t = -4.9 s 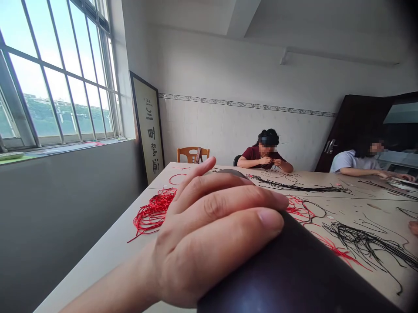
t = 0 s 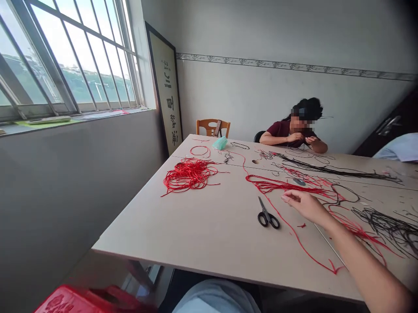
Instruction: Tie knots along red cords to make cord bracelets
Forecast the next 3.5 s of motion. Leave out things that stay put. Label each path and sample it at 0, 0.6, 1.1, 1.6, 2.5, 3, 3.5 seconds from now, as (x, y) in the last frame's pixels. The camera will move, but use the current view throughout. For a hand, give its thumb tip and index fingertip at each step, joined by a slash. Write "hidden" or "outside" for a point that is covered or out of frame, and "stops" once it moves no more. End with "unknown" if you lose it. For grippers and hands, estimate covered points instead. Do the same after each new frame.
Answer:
red bracelet cord: (287, 224) (282, 218) (299, 151) (319, 106) (267, 162) (221, 171) (239, 202)
right hand: (283, 199)/(283, 200) (270, 204)/(271, 203) (301, 146)/(303, 145) (318, 103)/(318, 100) (373, 136)/(375, 143) (347, 178)/(345, 180) (302, 148)/(304, 148)

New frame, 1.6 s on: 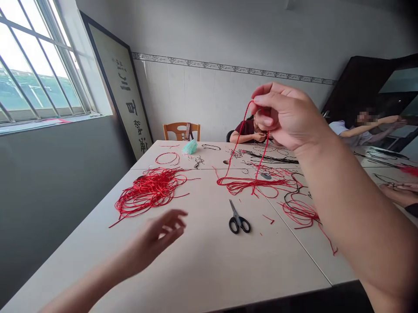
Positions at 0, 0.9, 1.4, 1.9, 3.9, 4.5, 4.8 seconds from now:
red bracelet cord: (251, 104) (222, 169) (188, 181) (197, 222) (189, 185) (190, 196) (192, 198)
left hand: (180, 240)/(184, 221) (124, 195)/(124, 201) unknown
right hand: (257, 102)/(256, 99) (313, 130)/(315, 136) (300, 170)/(300, 172) (260, 147)/(262, 147) (200, 187)/(198, 193) (185, 201)/(184, 207) (182, 209)/(182, 217)

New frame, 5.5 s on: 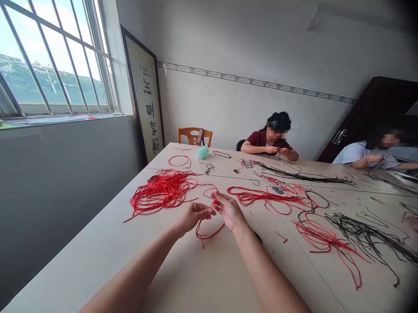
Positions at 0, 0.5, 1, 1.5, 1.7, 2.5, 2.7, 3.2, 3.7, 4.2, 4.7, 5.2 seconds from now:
red bracelet cord: (209, 223) (219, 226) (215, 232) (218, 233) (218, 234) (223, 223) (223, 223) (224, 223) (224, 223) (224, 224) (222, 224) (225, 224)
bunch of thin red strings: (320, 237) (320, 237) (320, 237) (320, 237) (320, 237) (320, 237) (320, 237) (326, 232) (326, 228) (269, 190) (286, 194) (324, 235)
left hand: (214, 210)/(216, 215) (218, 213)/(222, 217) (218, 211)/(219, 220) (222, 216)/(223, 214) (221, 218)/(223, 221) (215, 211)/(217, 213) (215, 211)/(217, 213) (217, 212)/(218, 214) (217, 212)/(219, 215) (218, 214)/(220, 218) (220, 217)/(222, 221) (221, 218)/(221, 219)
right hand: (216, 193)/(212, 194) (228, 187)/(224, 189) (218, 191)/(215, 197) (225, 188)/(221, 193) (222, 192)/(219, 198) (322, 230)/(322, 230) unknown

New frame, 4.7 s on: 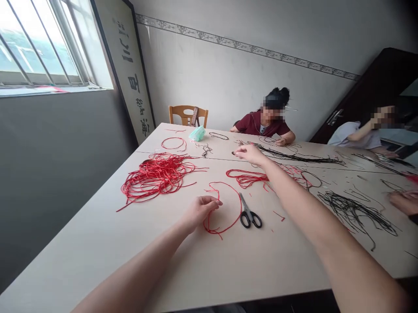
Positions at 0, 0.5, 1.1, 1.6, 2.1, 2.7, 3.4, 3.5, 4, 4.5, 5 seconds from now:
thin red string: hidden hidden hidden hidden hidden (304, 206) (300, 177) (282, 176) (222, 187) (215, 188) (212, 192)
bunch of thin red strings: (287, 177) (314, 211) (316, 211) (324, 204) (321, 208) (318, 209) (299, 201) stops
left hand: (221, 202)/(222, 205) (222, 203)/(220, 204) (222, 203)/(220, 205) (223, 203)/(220, 205) (223, 202)/(220, 205) (222, 202)/(220, 206) (221, 201)/(220, 205) (219, 199)/(219, 202) (216, 197)/(217, 196) (213, 195)/(214, 195) (204, 190)/(206, 189)
right hand: (234, 154)/(234, 154) (308, 197)/(307, 196) (303, 185)/(305, 187) (309, 146)/(310, 144) (310, 162)/(307, 160) (306, 205)/(305, 205) (308, 157)/(309, 156) (284, 164)/(284, 163) (215, 192)/(215, 190) (218, 190)/(214, 192) (219, 193)/(219, 197)

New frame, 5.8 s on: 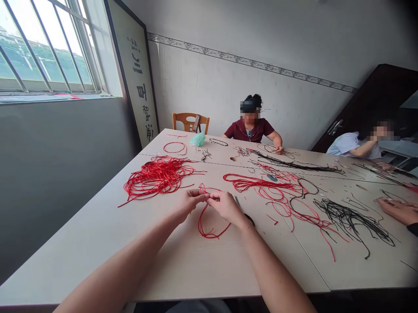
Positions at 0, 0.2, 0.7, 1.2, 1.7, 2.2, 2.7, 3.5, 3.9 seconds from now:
red bracelet cord: (213, 221) (214, 221) (213, 224) (211, 213) (209, 212) (210, 209) (210, 206) (214, 211) (217, 219)
left hand: (209, 195)/(208, 199) (209, 194)/(206, 199) (209, 197)/(206, 201) (202, 186)/(201, 192) (202, 186)/(202, 191) (204, 186)/(202, 191) (201, 184)/(199, 188) (203, 188)/(203, 191) (208, 196)/(208, 199)
right hand: (207, 199)/(206, 204) (210, 199)/(208, 203) (210, 193)/(209, 195) (203, 195)/(200, 194) (204, 193)/(203, 194) (200, 199)/(201, 202) (199, 208)/(201, 210) (209, 194)/(208, 195) (210, 193)/(210, 196)

